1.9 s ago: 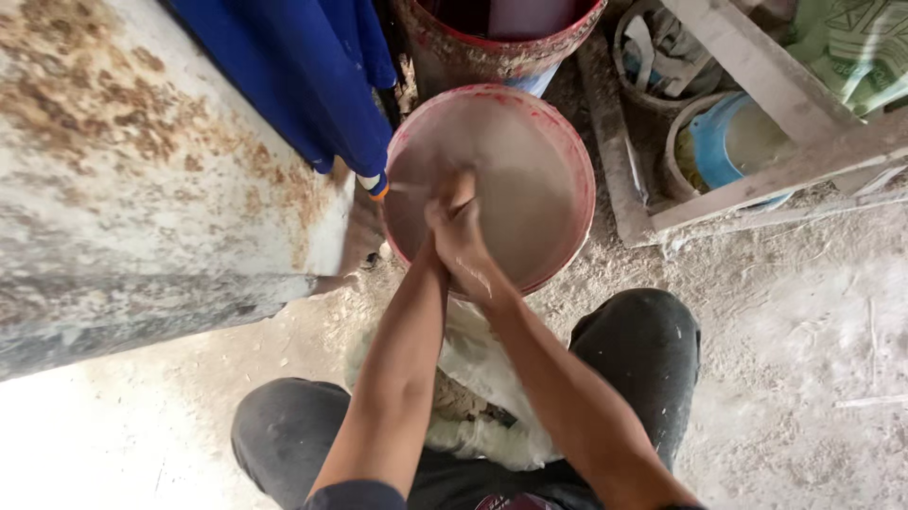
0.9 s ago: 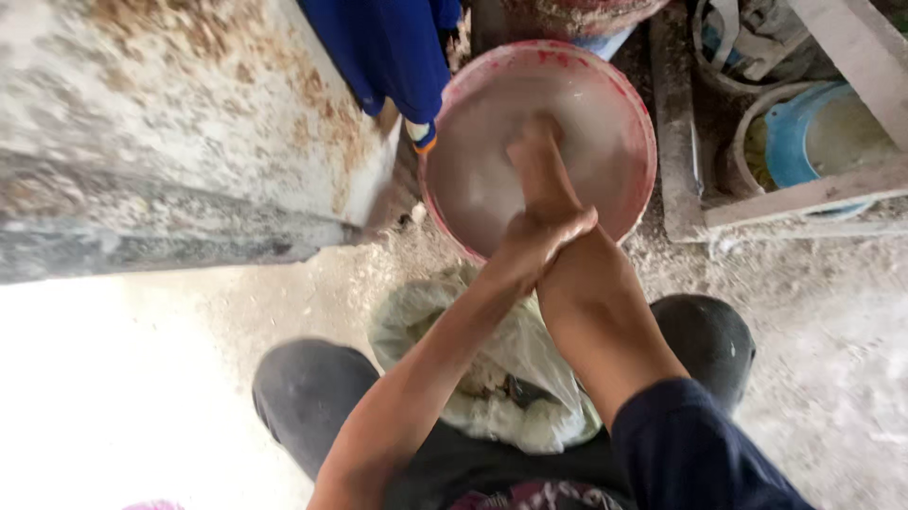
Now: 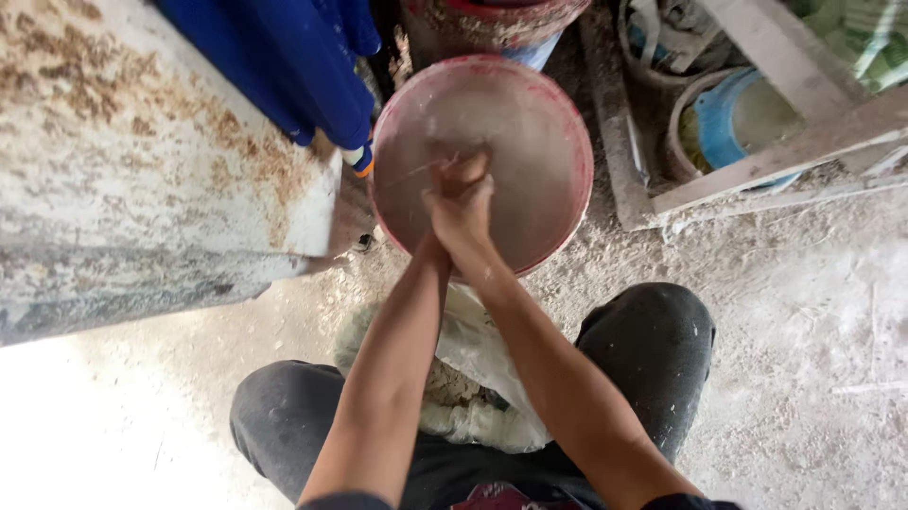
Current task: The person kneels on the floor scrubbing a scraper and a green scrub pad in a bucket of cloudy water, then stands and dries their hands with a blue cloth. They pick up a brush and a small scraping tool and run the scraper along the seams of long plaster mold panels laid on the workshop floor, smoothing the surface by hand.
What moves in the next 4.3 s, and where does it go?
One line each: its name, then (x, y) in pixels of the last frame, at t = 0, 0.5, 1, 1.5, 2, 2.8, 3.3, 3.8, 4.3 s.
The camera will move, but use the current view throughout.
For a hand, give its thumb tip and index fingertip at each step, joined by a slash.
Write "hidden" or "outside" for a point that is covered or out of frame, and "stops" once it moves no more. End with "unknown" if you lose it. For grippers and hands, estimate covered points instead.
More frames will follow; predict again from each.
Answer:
left hand: (491, 148)/(482, 164) (488, 144)/(478, 172) (490, 152)/(478, 153) (493, 205)/(489, 161) (495, 182)/(492, 135) (498, 212)/(504, 183) (454, 208)/(454, 200) (451, 210)/(449, 203) (445, 207)/(444, 201)
right hand: (462, 146)/(469, 149) (474, 130)/(476, 142) (465, 134)/(471, 134) (458, 145)/(473, 139) (478, 122)/(461, 123) (461, 150)/(469, 145) (469, 177)/(483, 180) (468, 188)/(485, 190) (461, 174)/(478, 176)

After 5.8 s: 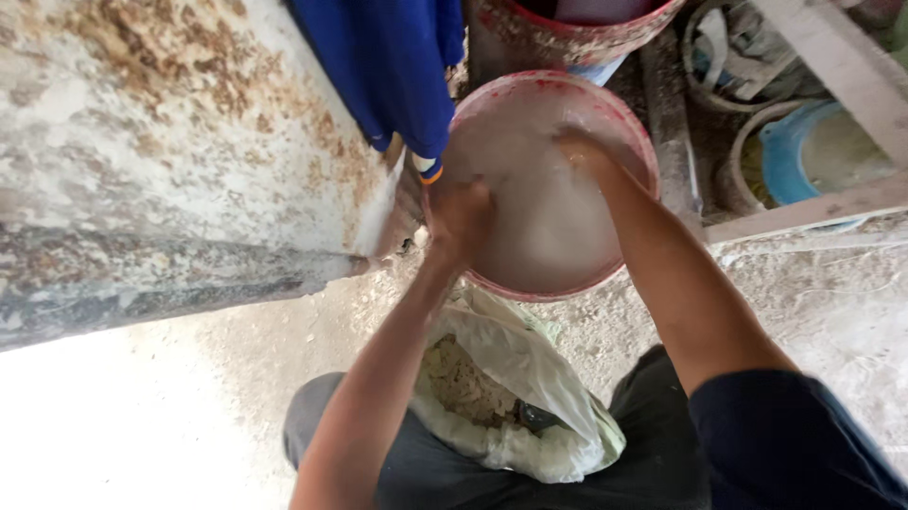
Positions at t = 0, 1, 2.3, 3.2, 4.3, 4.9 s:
dark flat rectangular scraper: hidden (486, 158) (478, 221) (501, 175) (501, 180) (492, 162)
green scrub brush: hidden hidden (515, 200) (531, 199) (535, 184) (524, 197)
left hand: (488, 197)/(485, 200) (471, 185)/(452, 168) (465, 146)/(462, 156) (512, 189)/(520, 165) (503, 182)/(495, 163) (490, 179)/(496, 171)
right hand: (541, 152)/(558, 151) (521, 189)/(542, 182) (543, 204)/(540, 178) (520, 192)/(538, 160) (510, 168)/(529, 161) (520, 185)/(549, 166)

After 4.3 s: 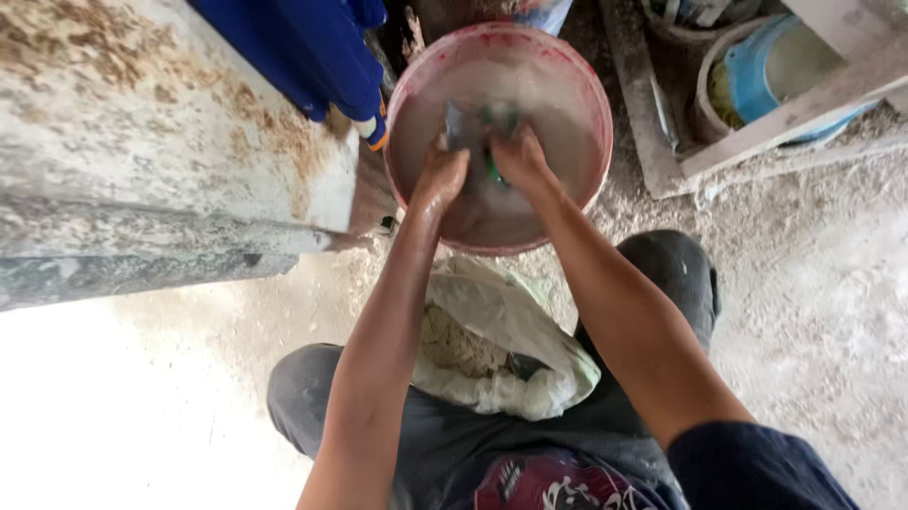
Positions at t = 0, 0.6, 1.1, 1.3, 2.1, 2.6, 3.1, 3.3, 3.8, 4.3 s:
dark flat rectangular scraper: (467, 142) (453, 124) (459, 145) (462, 140) (484, 187) (475, 179) (480, 180) (489, 183) (489, 153) (482, 162)
green scrub brush: (499, 139) (491, 154) (505, 138) (522, 119) (513, 141) (507, 124) (505, 105) (513, 160) (510, 158) (503, 103)
left hand: (468, 143)/(460, 126) (454, 141)/(459, 132) (449, 141)/(451, 132) (450, 156)/(443, 131) (497, 155)/(504, 139) (498, 156)/(505, 131) (495, 150)/(504, 124) (496, 147)/(511, 118) (489, 128)/(504, 112) (495, 136)/(497, 97)
right hand: (471, 126)/(490, 118) (484, 143)/(511, 119) (486, 132)/(515, 109) (512, 98)/(528, 90) (498, 129)/(531, 105) (496, 128)/(512, 108) (487, 120)/(508, 105) (495, 135)/(514, 125) (499, 129)/(511, 132) (492, 108)/(501, 107)

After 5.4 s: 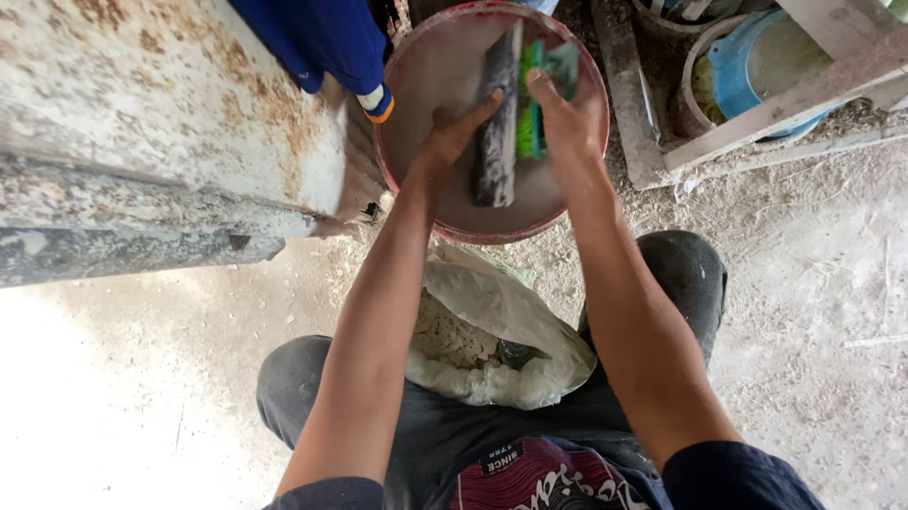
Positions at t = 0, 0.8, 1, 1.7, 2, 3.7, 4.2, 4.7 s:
dark flat rectangular scraper: (498, 119) (460, 116) (463, 111) (475, 104) (484, 111) (468, 97) (469, 81) (525, 133)
green scrub brush: (543, 96) (492, 126) (489, 137) (529, 110) (532, 63) (517, 117) (585, 75) hidden
left hand: (494, 97)/(479, 118) (450, 72)/(462, 76) (455, 76)/(466, 85) (464, 85)/(476, 98) (459, 84)/(477, 84) (436, 87)/(459, 80) (415, 107)/(421, 93) (511, 145)/(497, 113)
right hand: (535, 73)/(548, 69) (477, 118)/(488, 120) (478, 116)/(493, 116) (519, 72)/(532, 46) (515, 69)/(539, 56) (501, 125)/(517, 83) (577, 63)/(598, 52) unknown

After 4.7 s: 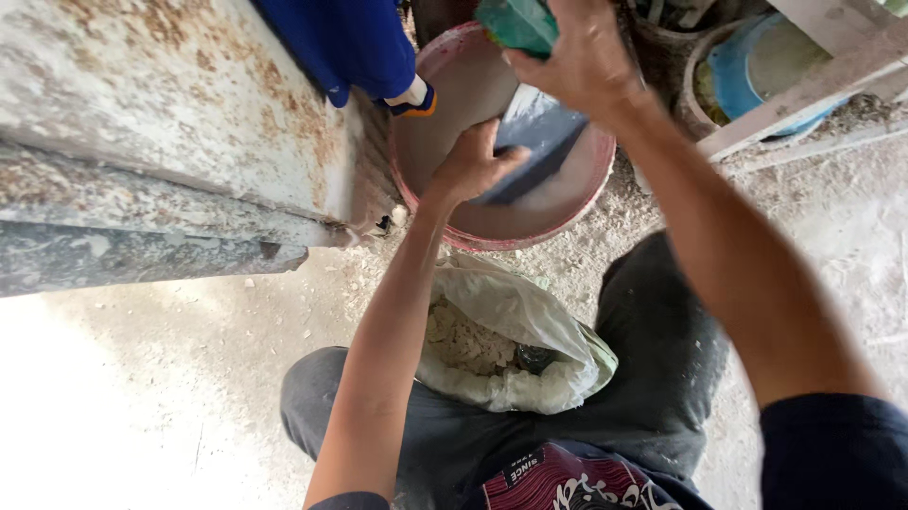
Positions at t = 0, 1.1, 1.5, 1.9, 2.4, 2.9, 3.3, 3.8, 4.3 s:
dark flat rectangular scraper: (532, 142) (481, 159) (485, 179) (479, 168) (481, 161) (483, 149) (478, 145) (483, 146) (484, 176)
green scrub brush: hidden (511, 93) (502, 148) (507, 143) (506, 136) (509, 133) (507, 131) (520, 113) (479, 123)
left hand: (519, 153)/(504, 124) (479, 143)/(486, 114) (483, 139)/(490, 121) (485, 146)/(486, 100) (480, 141)/(486, 97) (472, 132)/(483, 90) (470, 131)/(480, 99) (468, 125)/(475, 87) (408, 91)/(447, 87)

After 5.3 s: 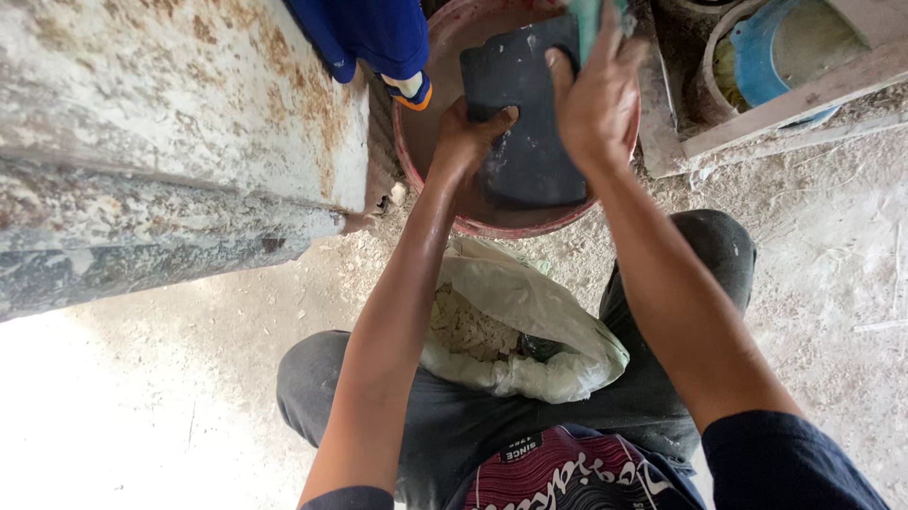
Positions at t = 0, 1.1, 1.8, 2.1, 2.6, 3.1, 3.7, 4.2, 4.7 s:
dark flat rectangular scraper: (528, 113) (486, 146) (490, 114) (482, 69) (470, 76) (517, 70) (594, 61) (820, 303) outside
green scrub brush: (599, 25) (480, 82) (515, 87) (512, 143) (558, 118) (547, 98) hidden hidden hidden
left hand: (513, 108)/(502, 99) (429, 59)/(462, 59) (460, 73)/(473, 82) (449, 55)/(462, 56) (441, 59)/(444, 59) (482, 137)/(449, 110) (473, 329)/(455, 313) (443, 383)/(422, 338) (609, 323)/(575, 260)
right hand: (553, 56)/outside (464, 86)/(470, 93) (499, 65)/(513, 70) (499, 136)/(507, 126) (549, 125)/(560, 88) (521, 88)/(534, 8) (630, 134)/(634, 142) (886, 386)/(828, 462) outside

